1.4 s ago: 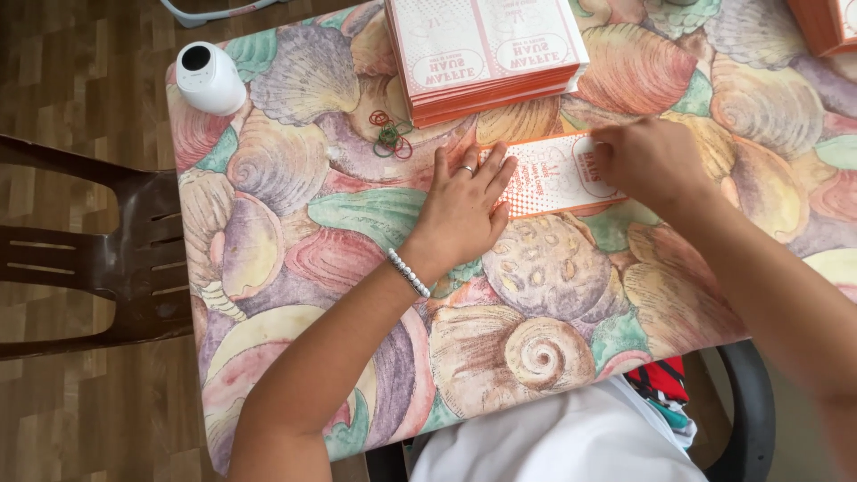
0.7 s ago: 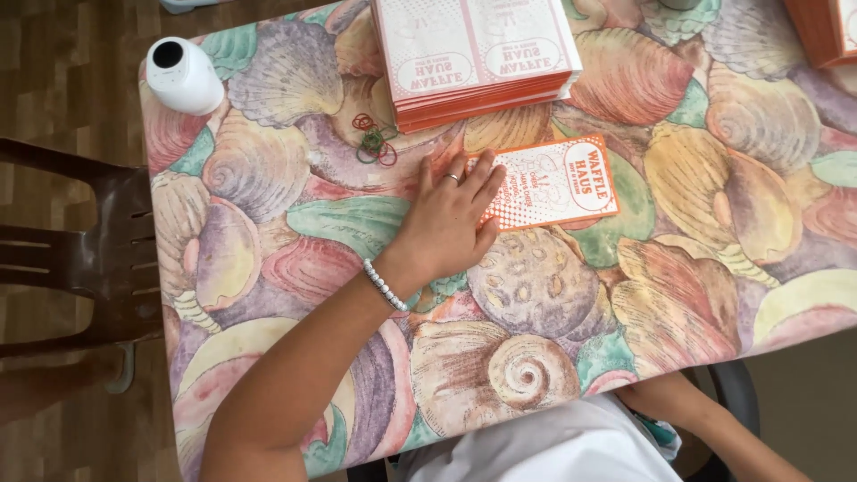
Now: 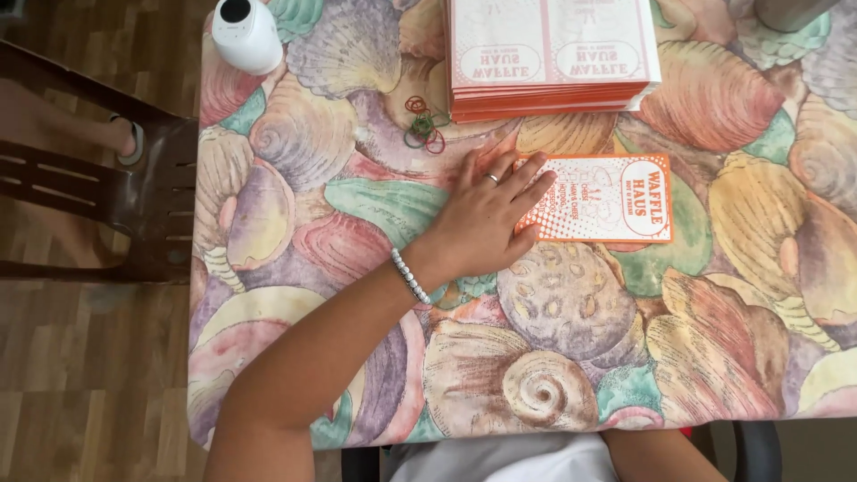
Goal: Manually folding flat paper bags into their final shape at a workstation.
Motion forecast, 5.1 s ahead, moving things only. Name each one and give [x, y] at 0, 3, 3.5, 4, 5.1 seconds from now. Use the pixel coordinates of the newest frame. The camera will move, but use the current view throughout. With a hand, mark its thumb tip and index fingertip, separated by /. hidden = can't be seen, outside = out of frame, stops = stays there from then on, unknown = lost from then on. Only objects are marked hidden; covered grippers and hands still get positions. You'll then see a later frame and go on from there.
left hand: [533, 228]/[553, 177] [544, 231]/[565, 179] [549, 235]/[561, 180] [545, 236]/[554, 179] [538, 173]/[534, 164]

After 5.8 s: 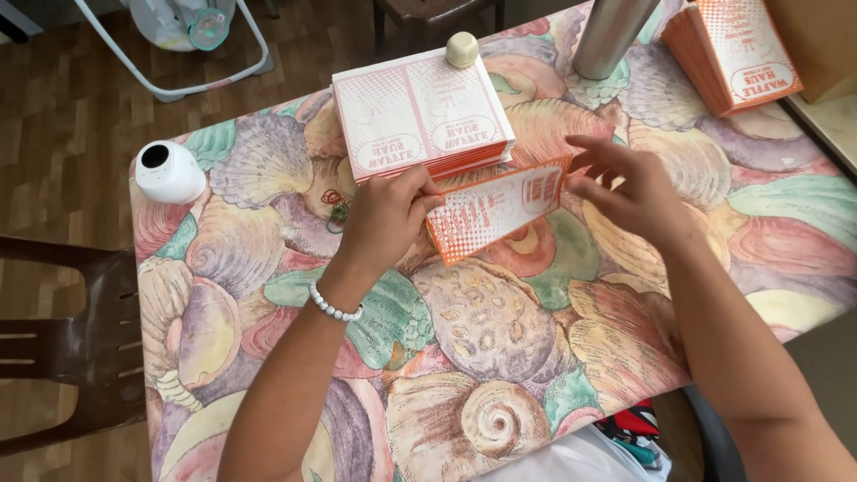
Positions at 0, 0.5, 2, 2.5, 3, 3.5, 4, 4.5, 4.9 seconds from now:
folded orange and white paper bag: [498, 208] [624, 81] hidden hidden hidden hidden hidden hidden hidden
left hand: [439, 198]/[431, 201] [428, 172]/[418, 186] [375, 166]/[378, 166] [371, 166]/[353, 151] [373, 165]/[344, 149] [373, 165]/[363, 161] [379, 181]/[359, 159] [376, 169]/[381, 175] [375, 162]/[373, 155]
right hand: [569, 180]/[565, 151] [672, 101]/[678, 122] [413, 166]/[397, 160] [416, 157]/[410, 152] [416, 153]/[411, 146] [413, 153]/[408, 139] [410, 144]/[415, 140] [406, 149]/[406, 147] [401, 167]/[404, 154]

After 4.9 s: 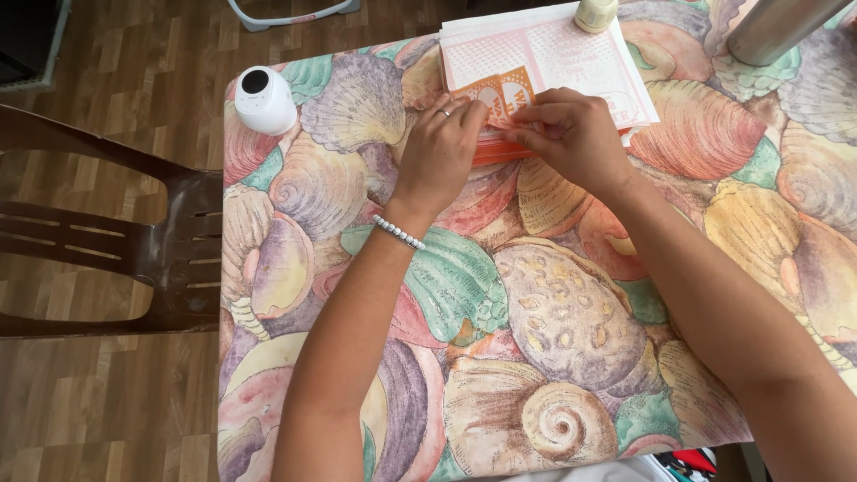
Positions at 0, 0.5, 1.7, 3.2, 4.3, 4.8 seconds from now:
flat unfolded printed bag sheet: [548, 72] [548, 75] [526, 115] [630, 165] [602, 171] [595, 173]
small cream bottle cap: [596, 12] [596, 12] [576, 41] [594, 23] stops
left hand: [483, 124]/[484, 116] [477, 112]/[481, 84] [456, 116]/[465, 98] [521, 188]/[517, 148] [492, 172]/[498, 153] [493, 175]/[496, 176]
right hand: [510, 135]/[515, 120] [512, 128]/[510, 122] [506, 153]/[505, 118] [689, 174]/[697, 150] [659, 178]/[671, 160] [646, 184]/[662, 166]

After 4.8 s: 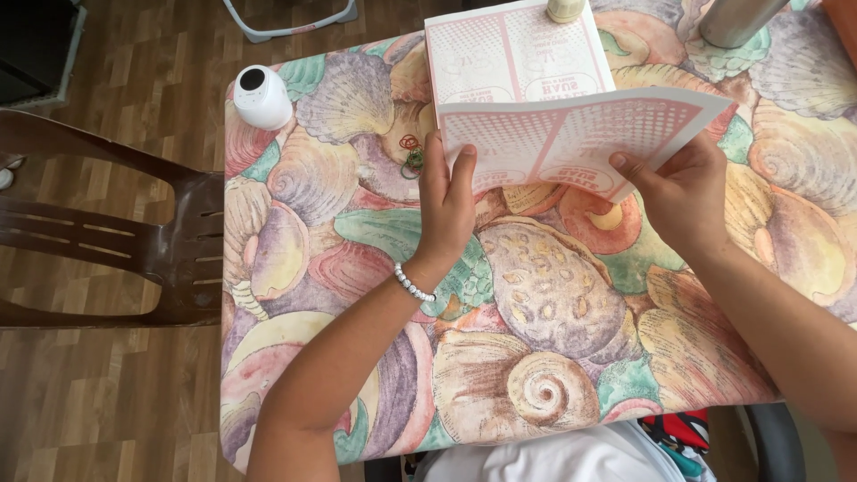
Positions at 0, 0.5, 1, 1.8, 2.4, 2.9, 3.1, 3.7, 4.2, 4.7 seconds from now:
flat unfolded printed bag sheet: [565, 145] [562, 143] [564, 144] [568, 141] [562, 149] [561, 165] [550, 228] [556, 253] stops
left hand: [468, 147]/[472, 149] [465, 151]/[466, 143] [462, 159]/[453, 129] [465, 160]/[454, 124] [473, 162]/[478, 174] [479, 182]/[486, 194] [479, 245]/[493, 244] [470, 190]/[472, 176] [469, 200]/[475, 199] [469, 199]/[473, 203]
right hand: [616, 155]/[631, 138] [615, 156]/[632, 126] [612, 160]/[622, 152] [616, 158]/[620, 146] [594, 175]/[681, 69] [554, 115]/[573, 125] [558, 158]/[566, 160] [518, 192]/[521, 189] [518, 194]/[519, 195] [525, 192]/[523, 189]

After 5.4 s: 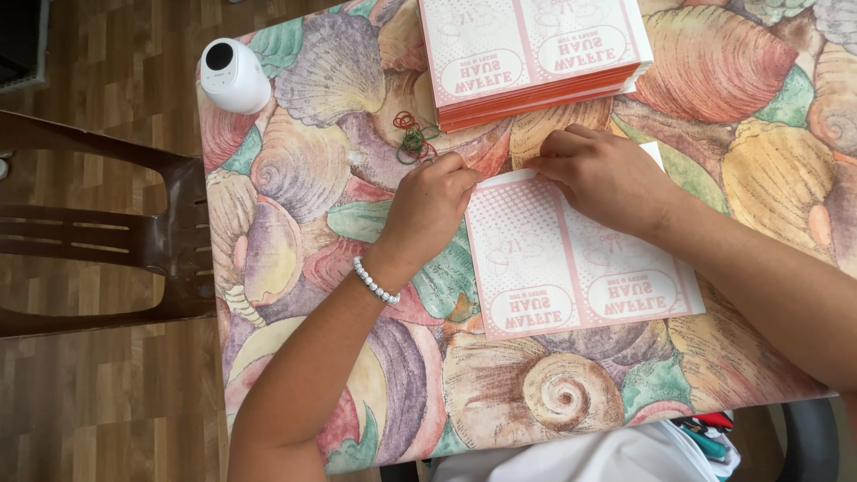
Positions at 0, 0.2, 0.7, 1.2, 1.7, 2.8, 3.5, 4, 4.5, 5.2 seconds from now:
flat unfolded printed bag sheet: [578, 246] [578, 246] [575, 240] [561, 140] [551, 128] [552, 123] [540, 148] [560, 141] [573, 140] [546, 139]
left hand: [473, 185]/[481, 184] [472, 185]/[479, 186] [489, 194]/[478, 159] [440, 151]/[451, 141] [444, 160]/[446, 133] [441, 164]/[434, 127] [442, 168]/[451, 154] [439, 168]/[444, 142] [446, 169]/[454, 151] [448, 170]/[448, 135]
right hand: [543, 176]/[540, 172] [556, 174]/[553, 173] [564, 161]/[553, 166] [611, 135]/[666, 30] [592, 149]/[598, 117] [602, 141]/[609, 115] [505, 127]/[534, 63] [609, 149]/[641, 91] [610, 149]/[628, 127] [535, 110]/[563, 35]

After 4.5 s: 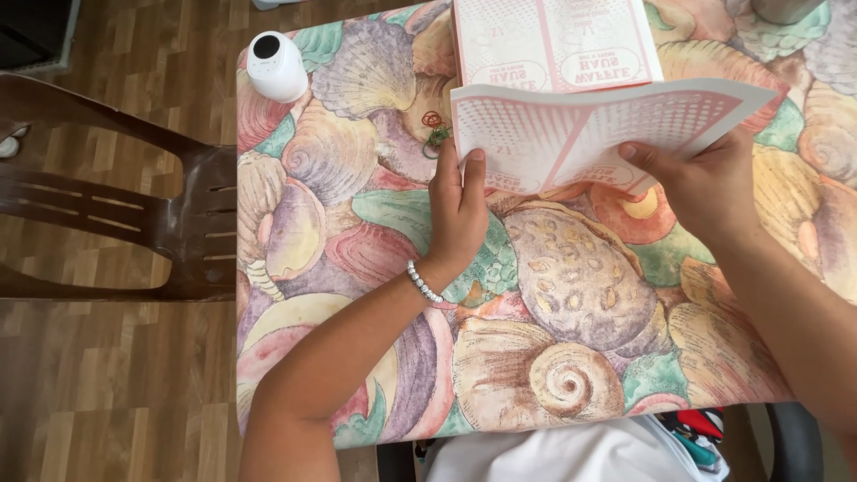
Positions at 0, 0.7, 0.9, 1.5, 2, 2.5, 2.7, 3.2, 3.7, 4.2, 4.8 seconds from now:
flat unfolded printed bag sheet: [592, 137] [570, 130] [571, 133] [590, 250] stops
left hand: [476, 153]/[483, 140] [479, 153]/[479, 124] [477, 153]/[480, 126] [480, 194]/[479, 176] [503, 183]/[511, 174] [498, 180]/[502, 184] [501, 177]/[506, 181] [514, 179]/[503, 192] [503, 180]/[505, 196] [515, 178]/[500, 201] [500, 178]/[501, 198]
right hand: [624, 148]/[641, 130] [571, 94]/[598, 32] [570, 70]/[574, 63] [573, 169]/[569, 164] [564, 173]/[561, 171] [574, 171]/[570, 170] [576, 180]/[574, 179] [582, 192]/[559, 185] [584, 186]/[546, 181] [588, 183]/[543, 183] [586, 184]/[539, 182]

